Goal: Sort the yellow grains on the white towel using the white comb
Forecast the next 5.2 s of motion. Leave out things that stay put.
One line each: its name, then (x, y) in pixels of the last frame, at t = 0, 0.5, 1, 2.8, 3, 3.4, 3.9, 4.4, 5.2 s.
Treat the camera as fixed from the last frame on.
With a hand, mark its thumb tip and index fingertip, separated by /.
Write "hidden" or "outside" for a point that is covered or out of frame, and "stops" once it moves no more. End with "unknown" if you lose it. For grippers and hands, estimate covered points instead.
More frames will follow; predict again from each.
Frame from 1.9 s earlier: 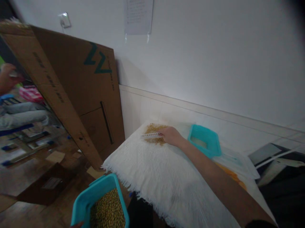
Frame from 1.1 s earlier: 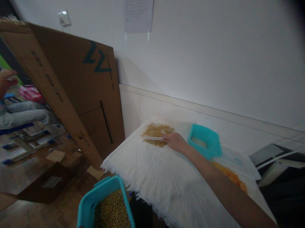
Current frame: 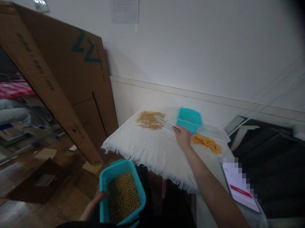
white slotted comb: (167, 124) (166, 126) (167, 127) (162, 129) (162, 129) (164, 128) (178, 139) (171, 141) (170, 143)
teal tub of yellow grains: hidden (129, 189) (124, 186) (125, 185) (125, 185) (125, 184) (124, 184) (124, 185) (127, 184)
right hand: (174, 128)/(174, 127) (175, 130)/(175, 130) (173, 130)/(174, 130) (170, 132)/(171, 134) (169, 133)/(170, 136) (170, 131)/(171, 129) (185, 140)/(189, 133) (178, 143)/(183, 136) (177, 144)/(181, 137)

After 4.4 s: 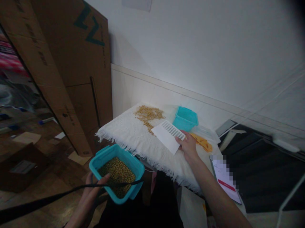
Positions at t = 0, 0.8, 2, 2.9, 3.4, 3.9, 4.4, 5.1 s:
white slotted comb: (168, 136) (167, 137) (164, 142) (165, 142) (164, 143) (162, 145) (163, 145) (165, 133)
teal tub of yellow grains: (117, 173) (120, 173) (113, 170) (113, 170) (113, 169) (124, 165) stops
left hand: (111, 172)/(100, 165) (113, 170)/(102, 165) (105, 167)/(100, 162) unknown
right hand: (175, 137)/(179, 131) (174, 137)/(178, 132) (171, 142)/(175, 136) (173, 143)/(176, 136) (172, 143)/(174, 136) (170, 144)/(173, 138) (172, 145)/(175, 136) (173, 133)/(177, 127)

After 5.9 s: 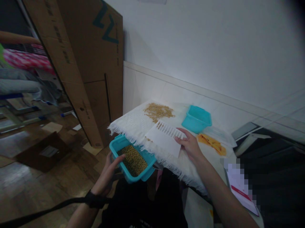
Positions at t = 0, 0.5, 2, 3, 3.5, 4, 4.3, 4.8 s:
white slotted comb: (165, 137) (173, 130) (175, 136) (158, 146) (174, 124) (173, 126) (170, 126) (167, 127)
right hand: (174, 137)/(176, 129) (181, 131)/(185, 124) (182, 137)/(186, 130) (167, 145)/(168, 136) (180, 126)/(185, 119) (180, 126)/(183, 120) (177, 126)/(180, 120) (174, 128)/(177, 121)

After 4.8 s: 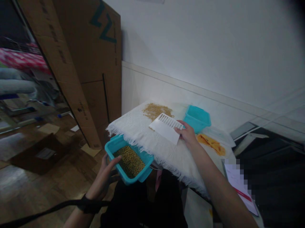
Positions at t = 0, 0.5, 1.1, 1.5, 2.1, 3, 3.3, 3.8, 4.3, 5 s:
white slotted comb: (166, 128) (163, 131) (149, 140) (181, 128) (178, 132) (169, 134) (162, 131) (154, 132) (147, 141) (177, 123)
teal tub of yellow grains: (129, 158) (128, 156) (127, 157) (127, 160) (128, 160) (129, 160) (127, 158) (126, 157) (127, 158) (130, 165)
left hand: (121, 155)/(113, 150) (121, 152)/(113, 148) (120, 152)/(111, 148) (119, 155)/(112, 151) (120, 155)/(113, 150) (120, 154)/(113, 150) (119, 153)/(112, 149) (118, 152)/(112, 148) (120, 154)/(112, 149) (123, 163)/(114, 158)
right hand: (174, 129)/(177, 122) (170, 131)/(172, 124) (158, 139)/(160, 130) (188, 129)/(193, 122) (185, 134)/(190, 127) (176, 135)/(180, 129) (169, 132)/(173, 126) (162, 132)/(164, 124) (157, 138)/(159, 129) (184, 125)/(186, 129)

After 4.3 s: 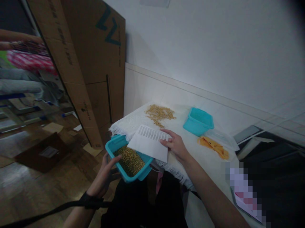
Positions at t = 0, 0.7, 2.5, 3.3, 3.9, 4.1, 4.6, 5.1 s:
white slotted comb: (150, 142) (180, 125) (157, 116) (165, 111) (163, 120) (162, 122) (174, 119) (169, 123)
teal tub of yellow grains: (129, 158) (132, 165) hidden hidden (134, 172) stops
left hand: (122, 154)/(114, 149) (125, 163)/(116, 158) unknown
right hand: (159, 139)/(161, 130) (187, 127)/(189, 130) (165, 117)/(162, 116) (174, 113)/(169, 112) (173, 121)/(168, 120) (173, 123)/(167, 122) (181, 125)/(178, 119) (175, 128)/(171, 123)

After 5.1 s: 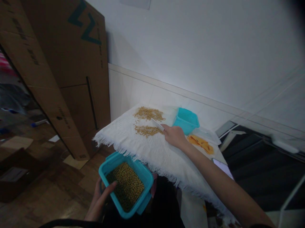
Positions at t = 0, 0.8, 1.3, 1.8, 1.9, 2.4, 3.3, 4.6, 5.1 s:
white slotted comb: (159, 126) (137, 129) (149, 126) (147, 128) (147, 128) (156, 125) (146, 121) (176, 133) (175, 138)
teal tub of yellow grains: (126, 184) (127, 184) (127, 184) (126, 183) (126, 183) (127, 184) (128, 185) (136, 186) (136, 185)
loose pile of yellow grains: (149, 120) (147, 113) (147, 113) (147, 113) (147, 113) (147, 113) (147, 122) (154, 125) (154, 125)
right hand: (165, 131)/(161, 126) (142, 128)/(139, 120) (154, 126)/(153, 121) (151, 128)/(150, 122) (151, 128)/(150, 122) (160, 125)/(159, 119) (153, 122)/(151, 121) (181, 136)/(182, 136) (178, 141)/(179, 145)

